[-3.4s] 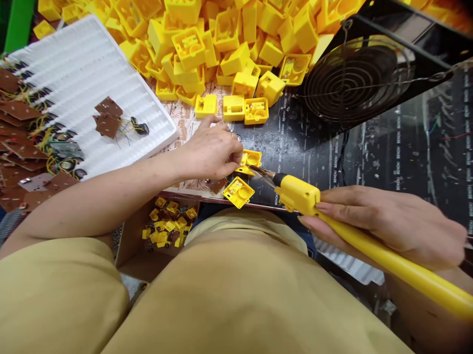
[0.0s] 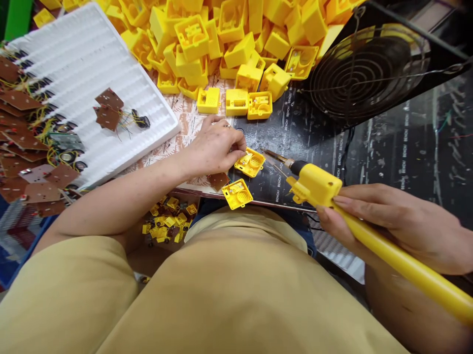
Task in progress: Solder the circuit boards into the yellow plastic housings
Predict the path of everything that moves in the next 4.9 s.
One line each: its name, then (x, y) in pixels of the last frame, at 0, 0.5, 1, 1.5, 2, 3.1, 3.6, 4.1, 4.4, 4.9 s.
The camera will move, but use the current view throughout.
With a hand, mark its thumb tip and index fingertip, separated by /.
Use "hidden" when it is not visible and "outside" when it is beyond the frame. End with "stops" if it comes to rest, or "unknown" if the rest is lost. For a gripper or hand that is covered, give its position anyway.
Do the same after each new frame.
yellow soldering gun: hidden (376, 179) (348, 101) (304, 87) (302, 135) (279, 140) (280, 141) (290, 134) (311, 132) (301, 104)
yellow plastic housing: (259, 105) (259, 105) (259, 105) (274, 126) (277, 161) (256, 160) (276, 164) (279, 160) (277, 170) (278, 164)
yellow plastic housing: (236, 101) (236, 101) (236, 101) (239, 123) (244, 151) hidden (256, 159) stops
yellow plastic housing: (208, 100) (208, 100) (208, 100) (208, 100) (208, 100) (222, 136) (231, 153) stops
small wired circuit board: (107, 117) (107, 117) (107, 117) (107, 117) (107, 117) (107, 117) (107, 117) (129, 114) (146, 112) (166, 132)
small wired circuit board: (110, 100) (110, 100) (110, 100) (110, 100) (110, 100) (110, 100) (110, 100) (140, 111) (162, 118) (190, 94)
small wired circuit board: hidden hidden hidden hidden hidden hidden hidden hidden (158, 100) (192, 74)
left hand: (238, 152)/(239, 156) (245, 162)/(260, 149) (215, 165)/(228, 163) (250, 114)/(244, 116) (246, 161)/(241, 136) (224, 118)/(229, 121) (231, 164)/(238, 131) (124, 124)/(131, 116) (153, 79)/(145, 80) (209, 47)/(198, 59)

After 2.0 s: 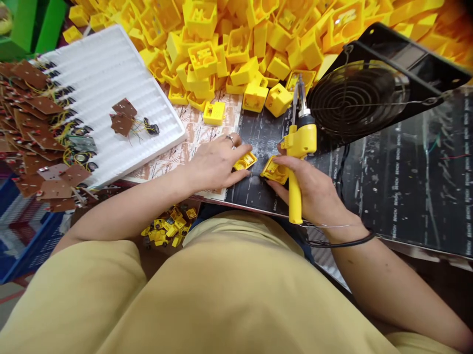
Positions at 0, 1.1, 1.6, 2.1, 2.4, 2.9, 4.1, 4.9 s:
yellow soldering gun: (299, 149) (277, 152) (279, 154) (287, 148) (305, 148) (297, 123) (312, 46) (315, 48)
yellow plastic housing: (276, 171) (252, 172) (269, 177) (267, 175) (259, 185) (268, 176) stops
yellow plastic housing: (245, 160) hidden (255, 169) stops
yellow plastic housing: (214, 113) (224, 146) (231, 163) stops
small wired circuit board: (121, 123) (121, 123) (121, 123) (141, 122) (157, 122) (175, 140) (181, 138) (181, 138)
small wired circuit board: (124, 108) (124, 108) (124, 108) (153, 119) (174, 127) (199, 107) hidden (209, 97)
small wired circuit board: hidden hidden hidden hidden (167, 112) (199, 91) (254, 105) (256, 117)
left hand: (247, 169)/(243, 146) (228, 130)/(233, 132) (232, 172)/(240, 141) (136, 130)/(142, 123) (166, 93)/(160, 95) (218, 69)/(208, 80) unknown
right hand: (271, 181)/(273, 162) (255, 180)/(251, 164) (254, 181)/(253, 164) (256, 181)/(260, 161) (274, 174)/(274, 156) (249, 162)/(262, 149) (262, 113)/(269, 89) (286, 103)/(284, 85)

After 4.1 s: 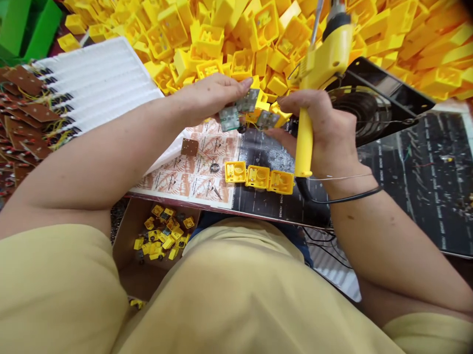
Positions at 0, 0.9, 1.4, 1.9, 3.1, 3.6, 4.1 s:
yellow soldering gun: (319, 74) (314, 74) (328, 117) (343, 163) (254, 137) (284, 168) (325, 211)
yellow plastic housing: (236, 172) (236, 172) (236, 172) (236, 172) (236, 172) (236, 172) (250, 172)
yellow plastic housing: (280, 114) (285, 113) (298, 148) (312, 186) (323, 180) stops
small wired circuit board: (190, 148) (190, 148) (190, 148) (190, 148) (203, 187) stops
small wired circuit board: hidden (218, 110) (207, 130) stops
small wired circuit board: (266, 120) (259, 129) stops
right hand: (272, 127)/(278, 107) (289, 118)/(286, 102) unknown

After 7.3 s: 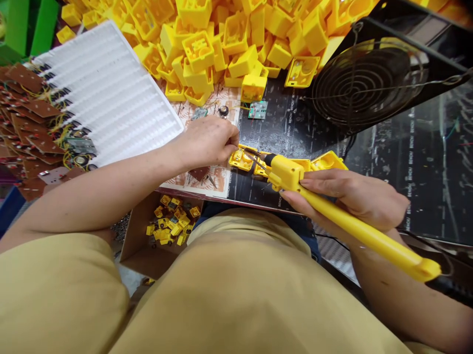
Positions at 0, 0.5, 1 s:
yellow soldering gun: (297, 183) (311, 168) (327, 150)
yellow plastic housing: (302, 165) (302, 165) (290, 173)
left hand: (228, 146)/(232, 147) (232, 145)/(235, 150) (229, 137)/(229, 133)

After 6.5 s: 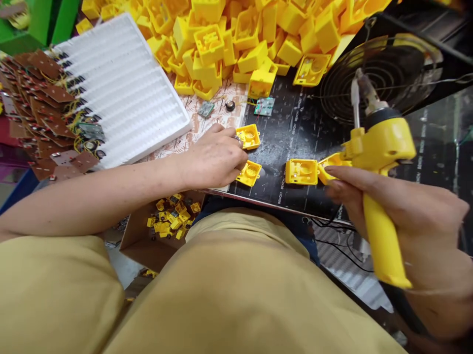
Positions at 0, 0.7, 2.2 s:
yellow soldering gun: (375, 162) (318, 139) (332, 121)
yellow plastic housing: (302, 172) (280, 158) (279, 161)
yellow plastic housing: (249, 173) (234, 167) (234, 167)
yellow plastic housing: (333, 167) (349, 158) (349, 158)
small wired circuit board: (264, 106) (266, 106) (245, 138)
left hand: (239, 165)/(232, 170) (262, 115)/(257, 104) (265, 118)/(262, 118)
right hand: (334, 178)/(330, 167) (275, 174)/(284, 149) (263, 169)/(284, 139)

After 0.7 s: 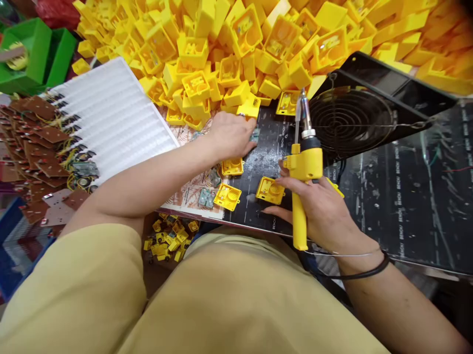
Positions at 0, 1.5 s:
yellow soldering gun: (303, 172) (312, 164)
small wired circuit board: (254, 136) (236, 176)
left hand: (252, 142)/(246, 131) (253, 156)/(250, 153)
right hand: (267, 203)/(273, 182) (255, 200)/(271, 178)

